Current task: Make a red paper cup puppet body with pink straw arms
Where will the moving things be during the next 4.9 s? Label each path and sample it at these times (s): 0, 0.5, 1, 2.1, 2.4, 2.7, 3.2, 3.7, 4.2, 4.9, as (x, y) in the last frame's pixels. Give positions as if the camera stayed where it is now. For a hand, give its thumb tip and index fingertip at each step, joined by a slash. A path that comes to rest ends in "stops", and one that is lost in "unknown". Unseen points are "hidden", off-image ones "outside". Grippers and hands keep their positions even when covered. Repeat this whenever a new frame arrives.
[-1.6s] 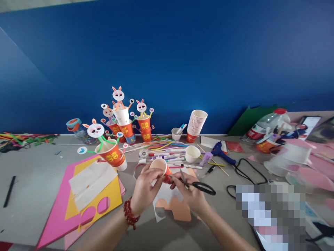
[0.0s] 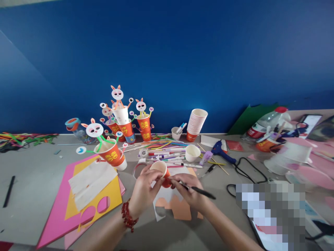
red paper cup: (162, 174) (162, 170) (160, 166) (157, 163) (162, 171) (160, 166) (162, 163) (166, 158) (163, 155) (164, 154)
black-handled scissors: (191, 188) (189, 182) (188, 185) (184, 179) (183, 191) (186, 181) (185, 177) (183, 191) (183, 181) (182, 181)
left hand: (162, 177)/(165, 180) (161, 176)/(167, 174) (160, 176)/(167, 171) (161, 173)/(170, 166) (161, 172)/(165, 170) (161, 172)/(167, 169) (161, 172)/(167, 168) (160, 169)/(160, 169) (158, 171)/(159, 173) (157, 167)/(156, 167)
right hand: (172, 181)/(169, 186) (174, 175)/(172, 182) (173, 175)/(168, 180) (173, 169)/(168, 176) (169, 178)/(165, 179) (171, 171)/(167, 178) (174, 169)/(170, 177) (170, 179)/(164, 175) (167, 172)/(164, 178) (169, 171)/(169, 179)

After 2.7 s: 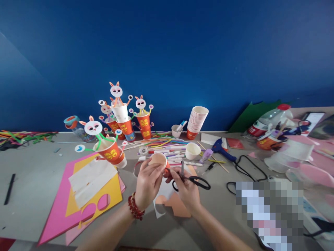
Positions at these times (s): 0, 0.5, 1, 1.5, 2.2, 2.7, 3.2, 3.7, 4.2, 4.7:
red paper cup: (160, 165) (162, 161) (167, 156) (163, 153) (164, 153) (165, 153) (161, 151) (156, 161) (157, 165) (151, 176)
black-handled scissors: (186, 179) (185, 175) (183, 189) (183, 179) (182, 179) (183, 179) (182, 185) (180, 195) (183, 193) (187, 180)
left hand: (161, 170)/(167, 167) (161, 170)/(168, 166) (160, 167)/(160, 167) (158, 170)/(159, 171) (158, 165)/(156, 165) (159, 168)/(158, 168) (155, 164)/(152, 157) (158, 165)/(156, 141) (164, 180)/(151, 145) (163, 188)/(149, 158)
right hand: (172, 169)/(168, 176) (174, 167)/(170, 175) (170, 177)/(164, 173) (168, 170)/(164, 176) (169, 169)/(169, 177) (168, 169)/(168, 175) (171, 170)/(169, 175) (170, 176)/(167, 181) (170, 179)/(168, 182) (171, 175)/(174, 183)

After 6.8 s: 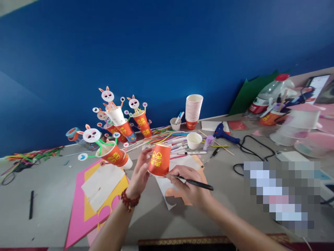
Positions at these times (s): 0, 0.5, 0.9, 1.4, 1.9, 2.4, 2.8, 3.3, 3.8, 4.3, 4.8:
red paper cup: (159, 160) (158, 166) (154, 168) (155, 167) (153, 172) (153, 165) (153, 166) (153, 174) (152, 179) (155, 190) (153, 188)
black-handled scissors: (188, 181) (188, 195) (190, 183) (187, 195) (187, 176) (193, 175) (191, 180) (193, 187) (188, 177) (183, 176) (185, 175)
left hand: (147, 162)/(153, 150) (157, 167)/(161, 155) (157, 176)/(145, 152) (157, 171)/(152, 155) (162, 182)/(146, 155) (150, 165)/(155, 161) (150, 168)/(153, 160) (156, 187)/(145, 159) (161, 195)/(146, 170) (164, 196)/(151, 191) (166, 198)/(151, 181)
right hand: (169, 176)/(172, 184) (172, 183)/(169, 184) (172, 176)/(174, 183) (172, 183)/(169, 185) (169, 172)/(174, 180) (176, 173)/(177, 180) (173, 177)/(176, 184) (176, 179)/(173, 180) (172, 172)/(176, 181) (172, 170)/(173, 182) (169, 172)/(176, 180)

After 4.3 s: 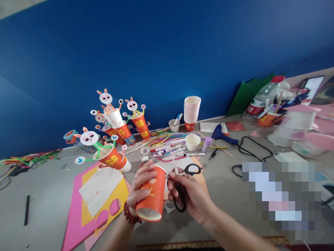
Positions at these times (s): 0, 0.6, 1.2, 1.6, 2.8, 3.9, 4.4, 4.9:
red paper cup: (152, 193) (151, 191) (149, 189) hidden (147, 178) (147, 179) (151, 185) (153, 177)
left hand: (162, 199)/(149, 194) (164, 200)/(148, 184) (162, 201)/(142, 179) unknown
right hand: (170, 172)/(171, 184) (167, 175)/(174, 182) (171, 176)/(172, 186) (170, 176)/(172, 190) (168, 177)/(171, 191) (168, 178)/(171, 192) (170, 173)/(173, 185) (169, 176)/(171, 186)

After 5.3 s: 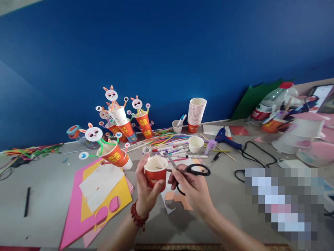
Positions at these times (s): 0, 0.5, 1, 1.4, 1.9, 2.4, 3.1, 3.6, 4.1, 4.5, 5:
red paper cup: (157, 172) (157, 179) (159, 180) (157, 179) (162, 181) (161, 182) (163, 186) (162, 181) (165, 197) (161, 189) (166, 191)
black-handled scissors: (183, 172) (199, 183) (184, 188) (185, 180) (194, 176) (189, 184) (190, 184) (187, 186) (194, 185) (181, 182) (183, 183)
left hand: (161, 179)/(145, 162) (152, 176)/(148, 161) (162, 184)/(149, 168) (164, 187)/(147, 173) (162, 182)/(151, 169) (165, 183)/(152, 168) (165, 182)/(156, 168) (168, 184)/(154, 168) (157, 189)/(166, 168) (156, 182)/(165, 164) (160, 184)/(164, 163)
right hand: (174, 169)/(173, 184) (179, 172)/(180, 172) (168, 174)/(170, 175) (169, 175)/(172, 179) (174, 168)/(176, 173) (173, 175)/(174, 175) (179, 174)/(178, 176) (176, 174)/(178, 178) (179, 177)/(180, 186) (182, 187)/(179, 184) (187, 180)/(177, 189)

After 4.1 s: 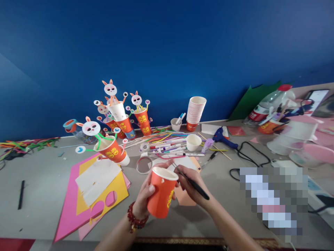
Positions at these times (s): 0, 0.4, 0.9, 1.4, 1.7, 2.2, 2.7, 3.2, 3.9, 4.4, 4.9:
red paper cup: (162, 192) (158, 184) (162, 186) (157, 178) (157, 177) (157, 177) (159, 178) stops
black-handled scissors: (190, 181) (177, 178) (180, 179) (183, 186) (182, 183) (181, 181) (182, 178) (182, 174) (184, 170) stops
left hand: (154, 184)/(164, 164) (153, 177)/(162, 160) (157, 179)/(162, 159) (157, 172)/(150, 157) (158, 173)/(150, 157) (158, 172)/(150, 158) (158, 170)/(153, 159) stops
right hand: (176, 173)/(177, 182) (178, 183)/(175, 180) (183, 177)/(173, 185) (181, 191)/(189, 192) (181, 188)/(188, 191) (181, 185)/(186, 186) (183, 182)/(188, 182) (184, 177)/(189, 178) (187, 171)/(191, 173) (184, 173)/(190, 172) (186, 169)/(193, 172)

